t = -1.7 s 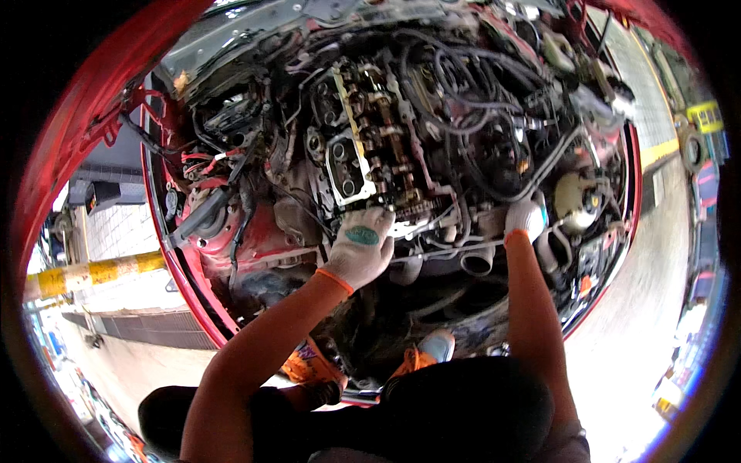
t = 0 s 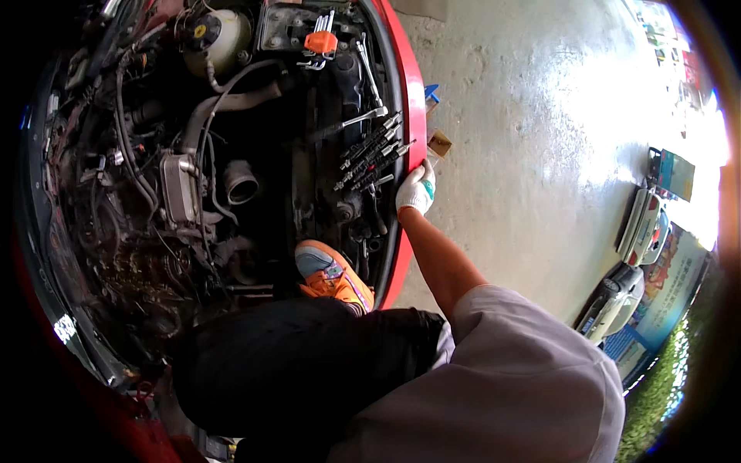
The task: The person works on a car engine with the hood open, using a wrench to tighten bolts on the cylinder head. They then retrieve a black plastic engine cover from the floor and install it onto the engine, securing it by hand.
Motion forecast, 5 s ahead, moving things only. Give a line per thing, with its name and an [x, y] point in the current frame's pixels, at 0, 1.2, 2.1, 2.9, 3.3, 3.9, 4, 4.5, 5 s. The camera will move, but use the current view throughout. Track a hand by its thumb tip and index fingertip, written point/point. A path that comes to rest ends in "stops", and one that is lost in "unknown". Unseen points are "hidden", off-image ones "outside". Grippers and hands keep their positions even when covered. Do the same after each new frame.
left hand: [172, 382]/[173, 373] [406, 368]/[404, 362] [462, 361]/[460, 356] [500, 289]/[500, 288] [520, 214]/[517, 212] outside outside [455, 29]/[460, 29] outside
right hand: [422, 166]/[426, 161] [417, 150]/[414, 142] [520, 217]/[517, 213] [560, 204]/[555, 206] [573, 117]/[569, 119] [561, 73]/[559, 79] [551, 57]/[549, 62] unknown

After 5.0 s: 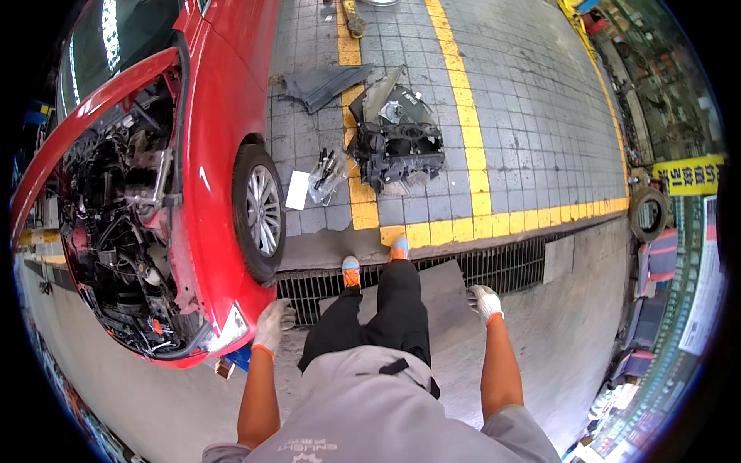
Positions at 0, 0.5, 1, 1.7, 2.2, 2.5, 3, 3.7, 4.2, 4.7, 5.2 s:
black plastic engine valve cover: [397, 153] [397, 153] [396, 152] [432, 171] [466, 216] [417, 319] [345, 451] outside [206, 441] [157, 421] [113, 374]
left hand: [280, 305]/[288, 303] [343, 418]/[353, 424] [385, 421]/[396, 426] [372, 425]/[380, 429] [298, 348]/[301, 347] [332, 379]/[298, 350] outside outside [244, 455]/[241, 451] [191, 441]/[189, 436] [133, 403]/[129, 394]
right hand: [474, 286]/[469, 290] [420, 185]/[423, 188] [412, 162]/[426, 161] [453, 188]/[462, 194] [474, 227]/[487, 232] [442, 309]/[458, 297] [362, 450]/[366, 430] outside [207, 441]/[198, 434] [159, 425]/[153, 419] [111, 385]/[109, 376]

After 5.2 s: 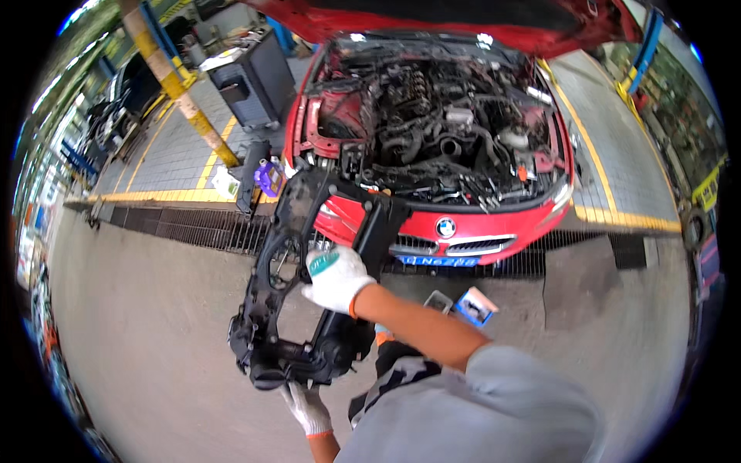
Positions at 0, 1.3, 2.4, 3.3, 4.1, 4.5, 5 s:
black plastic engine valve cover: [315, 280] [391, 126] [347, 88] [381, 100] [407, 93] [410, 86] [409, 87]
left hand: [291, 384]/[277, 369] [352, 167]/[360, 143] [311, 138]/[330, 118] [364, 103]/[374, 95] [398, 86]/[396, 80] [410, 88]/[404, 82] [407, 89]/[405, 77]
right hand: [308, 290]/[322, 267] [377, 124]/[386, 128] [313, 99]/[324, 83] [321, 141]/[340, 165] [383, 139]/[389, 145] [386, 123]/[397, 130] [390, 116]/[403, 124]

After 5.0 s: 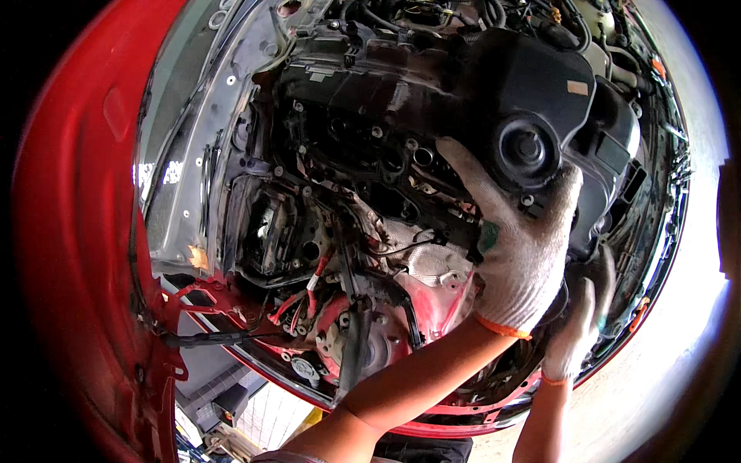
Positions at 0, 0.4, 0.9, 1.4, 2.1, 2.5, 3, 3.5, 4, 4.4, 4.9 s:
black plastic engine valve cover: [452, 139] [438, 127] [507, 165] [462, 173] [499, 161] [433, 149] [444, 142] [426, 139] [433, 142] stops
left hand: [568, 188]/[452, 140] [569, 183]/[455, 142] [485, 184]/[444, 141] [403, 167]/[380, 120] [484, 165]/[433, 130] [533, 190]/[462, 125] [302, 161]/[315, 139] [294, 112]/[308, 111] [312, 112]/[322, 120] [314, 110]/[325, 116] [311, 121]/[317, 125]
right hand: [591, 281]/[601, 247] [626, 226]/[632, 198] [527, 241]/[533, 220] [496, 209]/[494, 211] [541, 234]/[526, 218] [568, 253]/[558, 234] [593, 236]/[573, 221] [588, 249]/[571, 229] [536, 259]/[548, 235] [547, 286]/[572, 258] [555, 283]/[582, 251]

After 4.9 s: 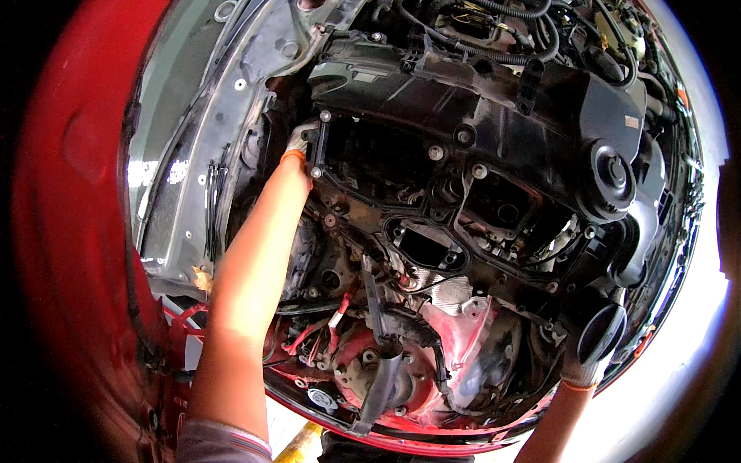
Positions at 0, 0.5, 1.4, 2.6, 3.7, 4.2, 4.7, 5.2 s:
black plastic engine valve cover: [465, 162] [469, 155] [478, 146] [498, 138] [478, 135] [465, 144] [459, 142] [460, 161]
left hand: [318, 121]/[326, 126] [316, 118]/[332, 124] [305, 132]/[323, 140] [297, 177]/[298, 144] [274, 179]/[274, 162] [260, 176]/[261, 162] [254, 170]/[268, 155] [285, 167]/[291, 151]
right hand: [578, 317]/[605, 286] [570, 313]/[600, 283] [601, 315]/[627, 285] [587, 316]/[614, 286] [586, 301]/[618, 275] [585, 295]/[605, 269] [600, 269]/[619, 241] [561, 288]/[575, 267]

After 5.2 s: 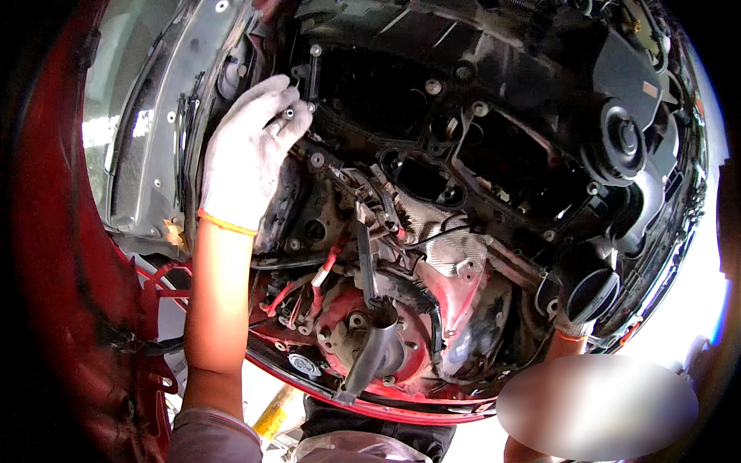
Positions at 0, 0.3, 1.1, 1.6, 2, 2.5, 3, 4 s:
black plastic engine valve cover: [469, 110] [465, 104] [481, 107] [469, 99] [468, 111] [452, 95] [502, 116] [535, 132]
left hand: [271, 96]/[280, 80] [318, 64]/[288, 35] [326, 60]/[297, 52] [308, 105]/[299, 92] [302, 97]/[301, 102] [306, 97]/[305, 107] [432, 170]/[428, 120] [529, 86]/[517, 89]
right hand: [564, 262]/[581, 242] [569, 257]/[587, 236] [592, 267]/[602, 240] [591, 249]/[603, 222] [571, 273]/[596, 247] [554, 262]/[580, 235] [567, 250]/[575, 229] [530, 227]/[512, 207]

